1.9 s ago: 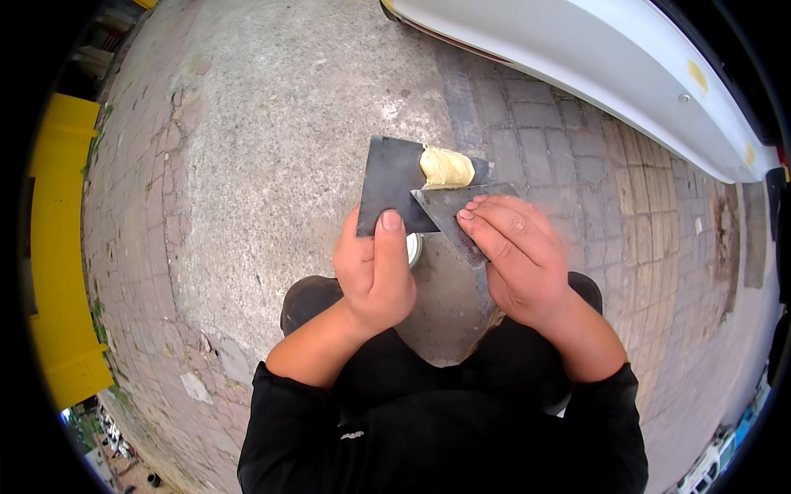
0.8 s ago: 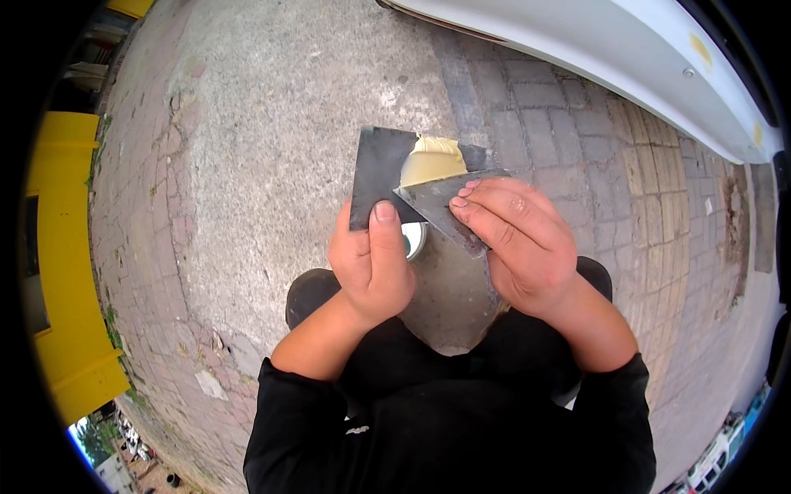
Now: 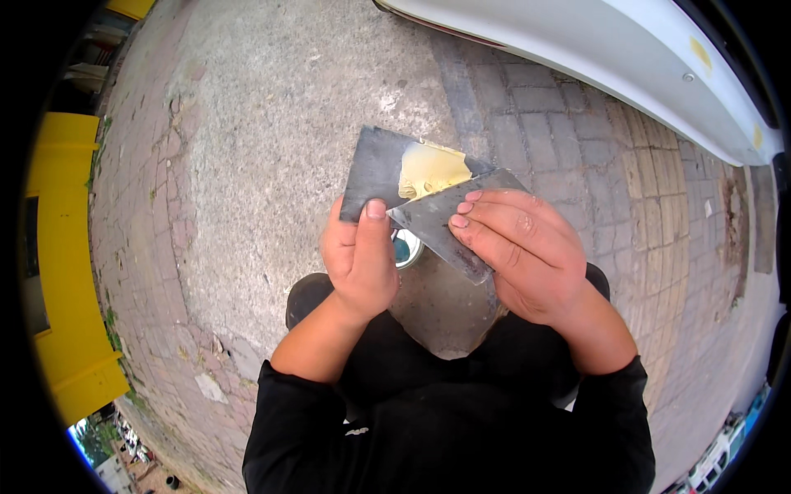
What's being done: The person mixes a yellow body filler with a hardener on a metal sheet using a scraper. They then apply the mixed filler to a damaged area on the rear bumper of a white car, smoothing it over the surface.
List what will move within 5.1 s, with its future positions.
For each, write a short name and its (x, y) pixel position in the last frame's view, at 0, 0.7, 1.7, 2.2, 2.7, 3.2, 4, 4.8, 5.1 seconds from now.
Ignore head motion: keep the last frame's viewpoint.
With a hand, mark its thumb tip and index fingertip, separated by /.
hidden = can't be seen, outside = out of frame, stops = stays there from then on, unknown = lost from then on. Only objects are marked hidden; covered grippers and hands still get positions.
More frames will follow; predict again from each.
metal mixing sheet: (405, 175) (447, 280) (431, 207) (478, 214) (493, 256) (452, 228) (406, 180) stops
small metal scraper: (455, 222) (498, 274) (498, 200) (565, 165) (589, 307) (551, 172) (478, 204) (464, 194) (453, 197)
left hand: (375, 207)/(393, 189) (385, 225)/(449, 200) (421, 247)/(416, 204) (451, 228)/(466, 215) (440, 225)/(480, 195) (384, 213)/(429, 165) (381, 207)/(402, 205) (378, 207)/(399, 205) (382, 217)/(403, 208)
right hand: (483, 253)/(468, 224) (492, 292)/(493, 290) (515, 194)/(501, 183) (591, 174)/(582, 141) (518, 270)/(516, 220) (547, 194)/(544, 163) (494, 236)/(478, 208) (486, 227)/(468, 198) (481, 232)/(461, 203)

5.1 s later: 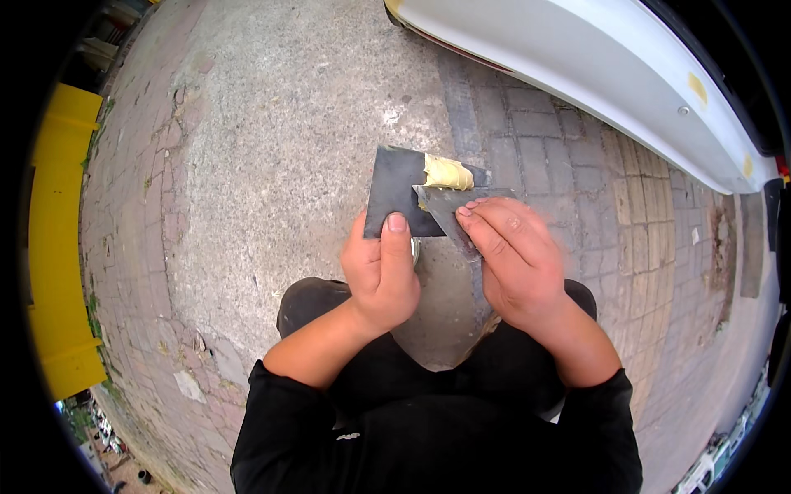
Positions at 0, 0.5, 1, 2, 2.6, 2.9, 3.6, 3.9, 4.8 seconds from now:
metal mixing sheet: (413, 190) (417, 202) (422, 210) (438, 240) (436, 294) (509, 299) (525, 308) (464, 217) (441, 214)
small metal scraper: (460, 212) (473, 208) (482, 206) (475, 318) (507, 282) (576, 228) (529, 225) (552, 200) (511, 208)
left hand: (391, 226)/(410, 219) (393, 232)/(413, 218) (394, 241)/(414, 223) (378, 235)/(426, 199) (377, 227)/(431, 224) (465, 260)/(500, 253) (490, 275)/(514, 271) (391, 201)/(434, 175) (422, 255)/(431, 218)
right hand: (482, 246)/(468, 218) (489, 241)/(477, 214) (502, 241)/(494, 211) (491, 334)/(473, 343) (504, 292)/(510, 283) (590, 214)/(552, 210) (525, 237)/(494, 243) (548, 204)/(529, 202) (524, 205)/(516, 183)

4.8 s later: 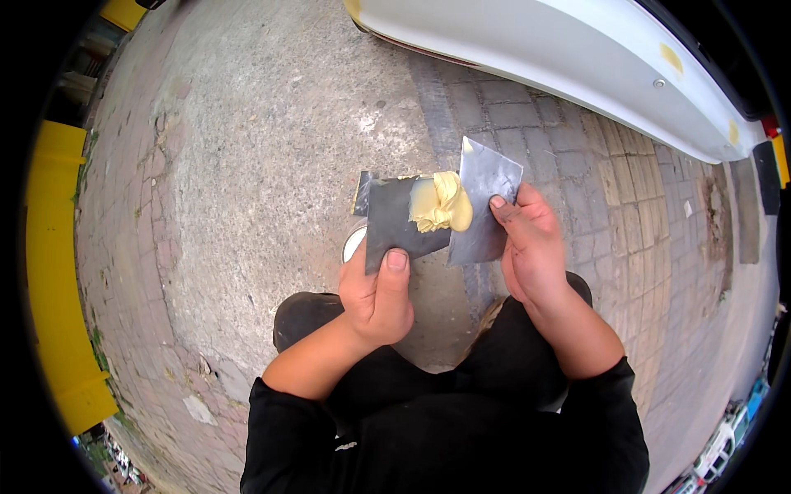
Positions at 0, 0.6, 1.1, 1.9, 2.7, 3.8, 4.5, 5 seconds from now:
metal mixing sheet: (410, 219) (469, 253) (468, 251) (441, 274) (471, 255) (385, 198) stops
small metal scraper: (484, 204) (522, 179) (568, 269) hidden (487, 187) (441, 224) (434, 219) (436, 215)
left hand: (396, 261)/(402, 224) (452, 265)/(456, 234) (417, 236)/(445, 203) (392, 253)/(429, 218) (413, 225)/(449, 206) (358, 231)/(375, 220) (358, 228)/(372, 211) (361, 225)/(382, 213)
right hand: (498, 199)/(487, 178) (550, 183)/(542, 153) (557, 262)/(537, 190) (469, 239)/(464, 208) (494, 203)/(472, 201) (464, 259)/(444, 227) (461, 253)/(441, 220) (457, 249)/(440, 216)

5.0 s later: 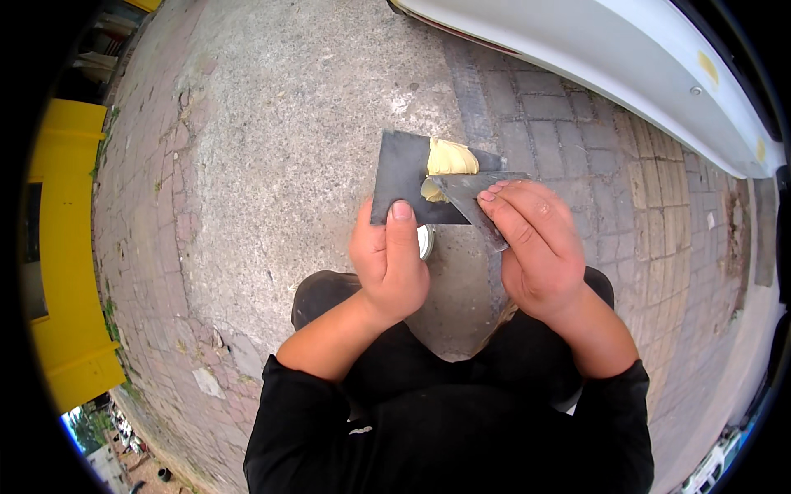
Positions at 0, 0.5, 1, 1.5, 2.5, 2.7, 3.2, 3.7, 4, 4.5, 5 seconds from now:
metal mixing sheet: (423, 177) (427, 181) (428, 184) (432, 190) (436, 210) (453, 240) (444, 221) (431, 191) (472, 215) (501, 220) (499, 245)
small metal scraper: (477, 200) (484, 194) (484, 190) (488, 184) (484, 287) (495, 307) (521, 208) (521, 199) (518, 204) (582, 168) (593, 285)
left hand: (398, 205)/(420, 194) (403, 212)/(421, 191) (407, 219)/(423, 194) (407, 223)/(425, 200) (381, 207)/(423, 175) (393, 215)/(447, 191) (357, 187)/(412, 157) (396, 236)/(408, 191) (467, 252)/(465, 203) (470, 230)/(489, 217) (453, 219)/(484, 191)
right hand: (495, 237)/(482, 202) (501, 228)/(488, 198) (504, 224)/(491, 193) (508, 219)/(495, 190) (500, 306)/(483, 307) (499, 319)/(491, 330) (531, 220)/(535, 195) (544, 196)/(531, 178) (536, 194)/(523, 178) (610, 175)/(599, 148) (545, 260)/(541, 197)

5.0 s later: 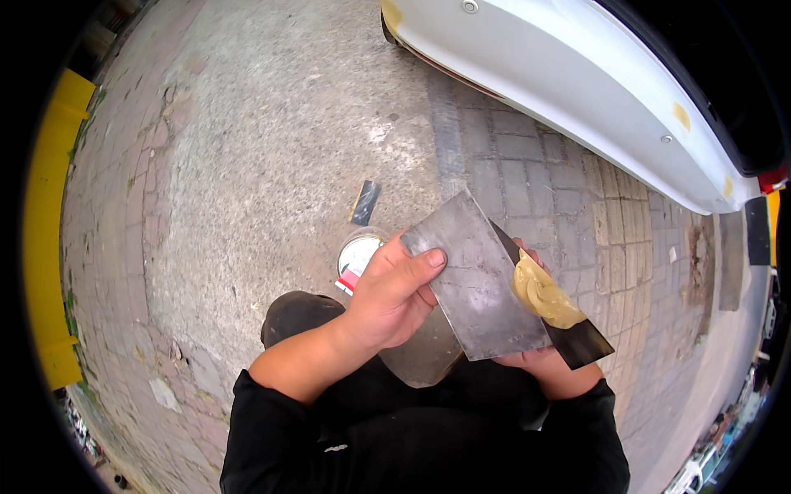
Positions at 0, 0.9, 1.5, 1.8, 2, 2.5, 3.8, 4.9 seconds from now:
metal mixing sheet: (476, 279) (429, 224) (414, 211) (409, 209) (408, 208) (411, 207) (415, 229) (412, 226)
small metal scraper: (559, 315) (545, 239) (453, 259) (458, 246) (449, 247) (442, 247) (460, 241) (452, 236)
left hand: (436, 254)/(464, 229) (372, 228)/(400, 202) (383, 239)/(404, 239) (382, 238)/(400, 235) (380, 239)/(395, 229) (380, 237)/(402, 229) (390, 260)/(408, 247) (391, 250)/(408, 236)
right hand: (515, 293)/(513, 237) (529, 243)/(537, 226) (476, 282)/(467, 254) (478, 271)/(470, 245) (478, 268)/(468, 242) (473, 268)/(465, 240) (487, 265)/(483, 236) (481, 266)/(470, 239)

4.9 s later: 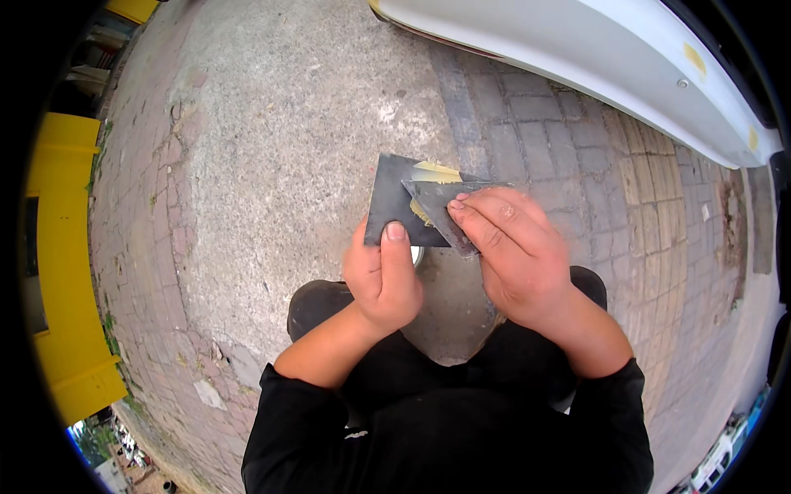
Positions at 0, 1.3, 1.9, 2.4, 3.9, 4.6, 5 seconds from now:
metal mixing sheet: (408, 203) (374, 194) (417, 213) (468, 222) (474, 253) (524, 285) (508, 260)
small metal scraper: (449, 207) (506, 204) (489, 206) (504, 194) (561, 192) (551, 190) (461, 197)
left hand: (388, 230)/(406, 214) (307, 226)/(326, 178) (408, 256)/(405, 213) (468, 248)/(473, 214) (427, 217)/(464, 202) (494, 247)/(517, 245) (457, 221)/(490, 211)
right hand: (486, 237)/(466, 209) (539, 205)/(522, 173) (507, 204)/(496, 191) (525, 189)/(512, 173) (552, 177)/(533, 156) (562, 189)/(517, 185) (484, 190)/(472, 194)

